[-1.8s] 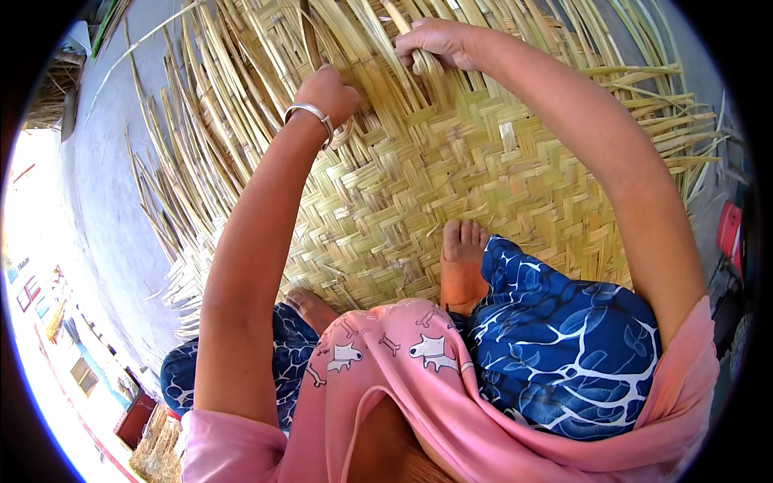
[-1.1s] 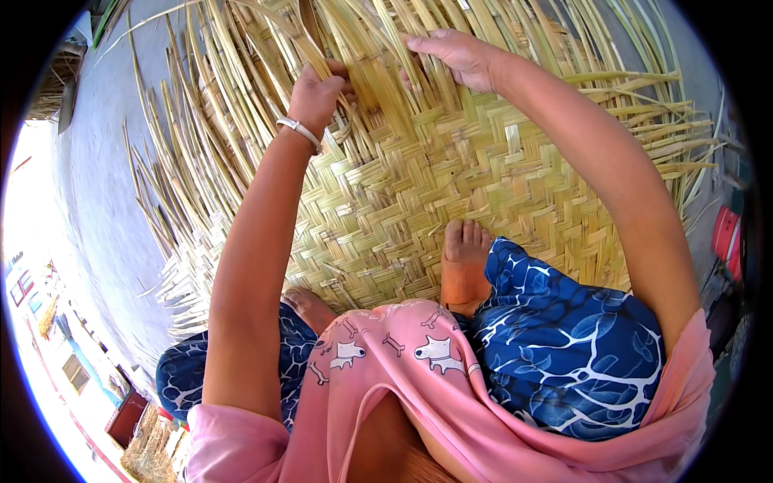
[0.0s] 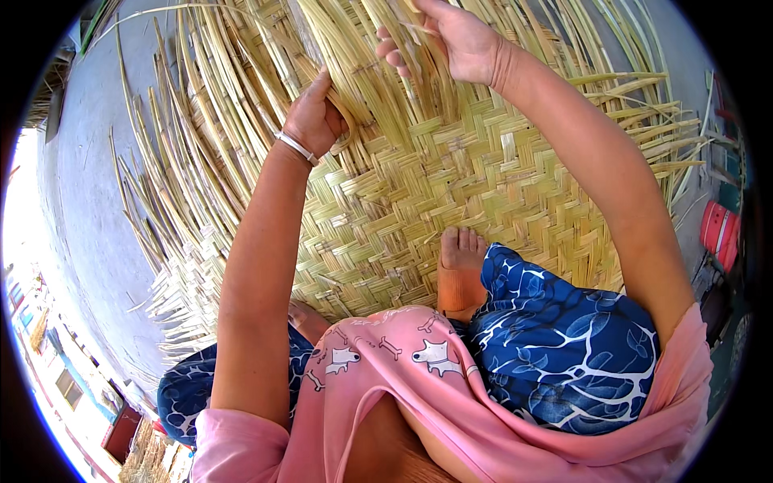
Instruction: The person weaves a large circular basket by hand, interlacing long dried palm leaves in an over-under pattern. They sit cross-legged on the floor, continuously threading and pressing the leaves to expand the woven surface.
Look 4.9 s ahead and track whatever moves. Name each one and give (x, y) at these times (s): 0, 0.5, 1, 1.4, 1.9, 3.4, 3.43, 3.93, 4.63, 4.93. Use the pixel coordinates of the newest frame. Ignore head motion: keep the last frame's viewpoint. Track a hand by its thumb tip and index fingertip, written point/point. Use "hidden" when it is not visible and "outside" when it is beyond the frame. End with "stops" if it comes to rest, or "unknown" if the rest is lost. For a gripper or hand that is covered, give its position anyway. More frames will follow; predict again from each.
yellow-green leaf strip: hidden hidden (540, 85) (540, 85) (546, 59) (526, 81) stops
left hand: (329, 70)/(353, 71) (390, 103)/(395, 103) (370, 103)/(373, 98) (391, 137)/(359, 107) (419, 143)/(391, 110) (324, 85)/(307, 77) (322, 77)/(304, 72) (292, 42)/(305, 45) (309, 39)/(299, 47) (322, 64)/(311, 69)
right hand: (405, 11)/(378, 35) (370, 23)/(357, 29) (639, 76)/(636, 74) (657, 95)/(650, 93) (450, 89)/(453, 74) (517, 106)/(516, 95) (516, 106)/(515, 94) (517, 106)/(515, 98) stops

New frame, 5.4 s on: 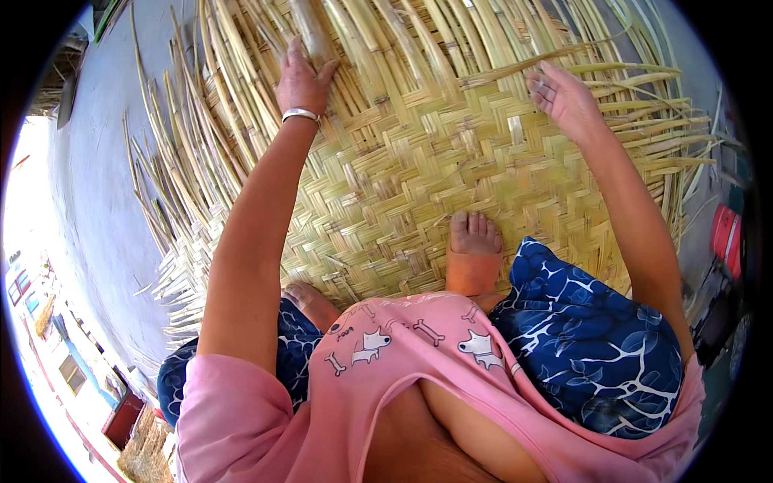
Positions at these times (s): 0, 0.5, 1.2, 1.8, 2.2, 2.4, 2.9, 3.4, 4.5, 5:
yellow-green leaf strip: (543, 57) (545, 62) outside outside hidden hidden hidden hidden hidden hidden
left hand: (337, 62)/(294, 41) (470, 87)/(475, 63) (479, 66)/(464, 64) (470, 64)/(459, 62) (453, 59)/(444, 60) (469, 66)/(463, 60) (461, 56)/(458, 44) (475, 112)/(466, 75) (441, 65)/(428, 38) (447, 32)/(440, 34)
right hand: (546, 65)/(537, 65) (556, 56)/(550, 59) (479, 3)/outside (455, 10)/(456, 5) (473, 1)/(465, 13) (466, 13)/(464, 18) (640, 63)/(637, 66) (722, 162)/(719, 163) (716, 230)/(711, 238) (708, 284)/(704, 277)

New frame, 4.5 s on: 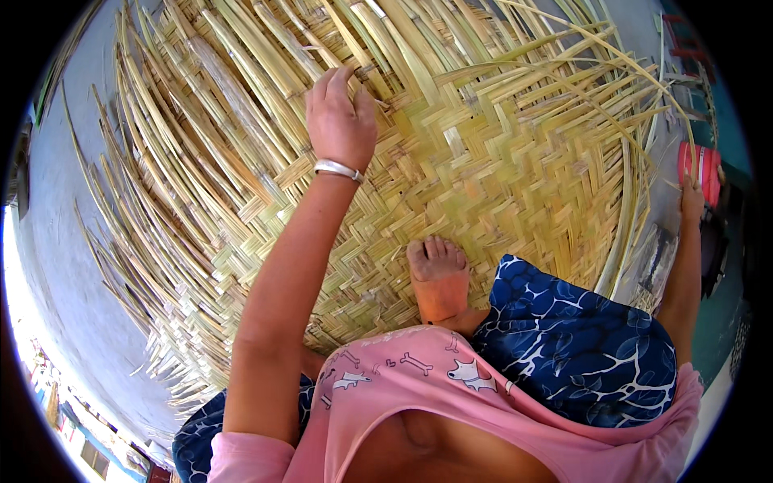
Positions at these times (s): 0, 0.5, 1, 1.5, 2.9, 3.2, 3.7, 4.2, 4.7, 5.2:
long dried leaf strip: (662, 88) (668, 94) (674, 104) (628, 40) (314, 130) (330, 171) (343, 183) (374, 166) (352, 101) (344, 92)
left hand: (363, 94)/(344, 67) (363, 56)/(357, 59) (353, 69)/(331, 72) (348, 72)/(328, 65) (399, 92)/(394, 93) (421, 132)/(412, 134) (433, 130)/(426, 128) (507, 175)/(512, 159) (516, 256)/(524, 237) (384, 140)/(388, 131)
right hand: (685, 176)/(682, 185) (689, 227)/(682, 221) (675, 103)/(668, 95) (593, 31)/(588, 28) (432, 97)/(434, 96) (452, 132)/(448, 128) (460, 126)/(455, 120) unknown

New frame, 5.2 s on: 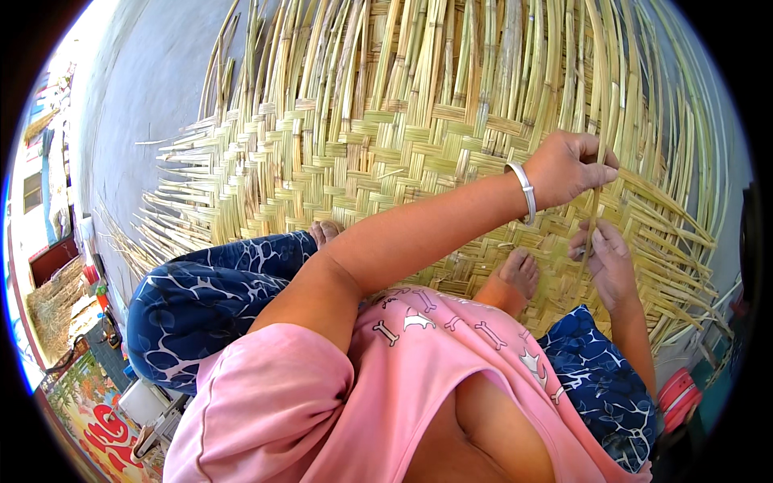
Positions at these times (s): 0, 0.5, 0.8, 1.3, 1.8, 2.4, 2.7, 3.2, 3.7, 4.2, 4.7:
long dried leaf strip: (603, 127) (558, 123) (560, 145) (565, 155) (560, 158) (570, 172) (569, 185) (578, 180) (555, 152) (567, 142) (564, 141)
left hand: (612, 175)/(611, 172) (582, 187)/(578, 185) (576, 182)/(571, 183) (577, 192)/(568, 195) (575, 199)/(560, 200) (580, 219)/(572, 214) (583, 224)/(573, 223) (589, 204)/(578, 208) (592, 205)/(584, 206) (592, 217)/(588, 204) (586, 207)/(586, 209)
right hand: (597, 231)/(583, 225) (589, 225)/(579, 221) (581, 221)/(573, 222) (582, 231)/(579, 231) (574, 230)/(572, 232) (578, 239)/(576, 246) (577, 238)/(578, 243) (589, 232)/(588, 236) (599, 243)/(601, 239) (592, 226)/(589, 227) (593, 228)/(592, 227)

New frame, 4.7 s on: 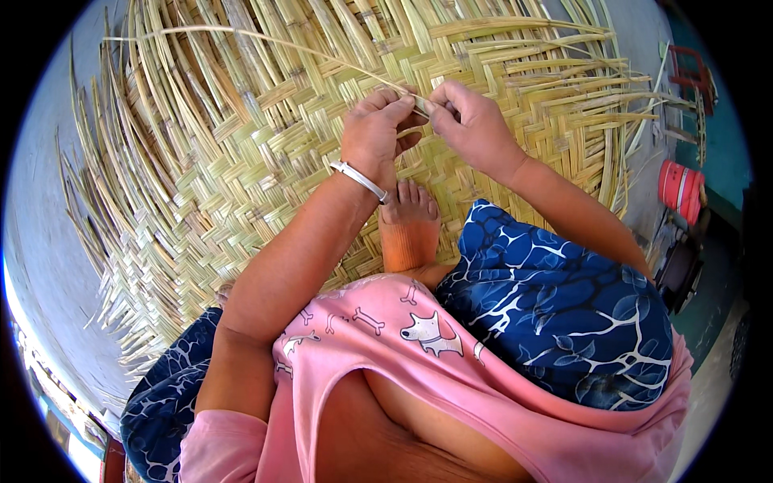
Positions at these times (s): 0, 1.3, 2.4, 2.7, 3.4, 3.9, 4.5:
long dried leaf strip: (332, 59) (354, 34) (330, 48) (335, 56) (354, 47) (353, 37) (326, 44)
left hand: (407, 95)/(413, 97) (396, 92)/(410, 96) (376, 81)/(385, 83) (371, 86)/(382, 86) (377, 63)/(387, 71) (399, 80)/(411, 84) (351, 63)/(374, 72)
right hand: (432, 109)/(434, 108) (399, 116)/(399, 117) (399, 114)/(395, 123) (396, 108)/(395, 124) (425, 114)/(426, 124) (404, 93)/(407, 107) (392, 111)/(398, 125)

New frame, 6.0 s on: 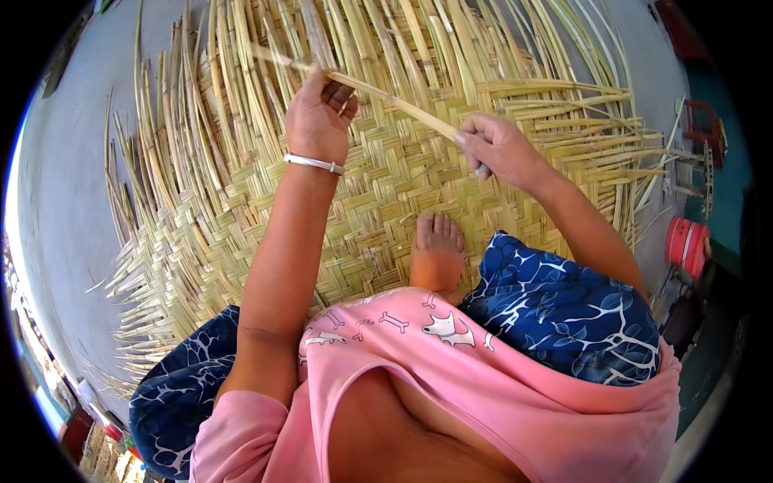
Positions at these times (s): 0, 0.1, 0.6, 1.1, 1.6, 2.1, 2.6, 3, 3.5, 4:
long dried leaf strip: (405, 106) (412, 92) (371, 114) (394, 111) (358, 96) (383, 131) (404, 144) (420, 136) (433, 133) (438, 124)
left hand: (323, 69)/(337, 75) (359, 79)/(376, 98) (427, 125)/(426, 138) (405, 114)/(415, 124) (388, 107)/(387, 101) (272, 79)/(271, 74) (245, 92)/(245, 93) (255, 84)/(255, 84) (257, 81)/(258, 81) (265, 58)/(268, 59)
right hand: (461, 137)/(464, 144) (469, 124)/(476, 124) (449, 147)/(442, 141) (452, 149)/(441, 158) (439, 171)/(445, 176) (462, 186)/(467, 189) (487, 187)/(496, 189) (499, 177)/(508, 181) (508, 170)/(522, 172) (515, 172)/(528, 179)

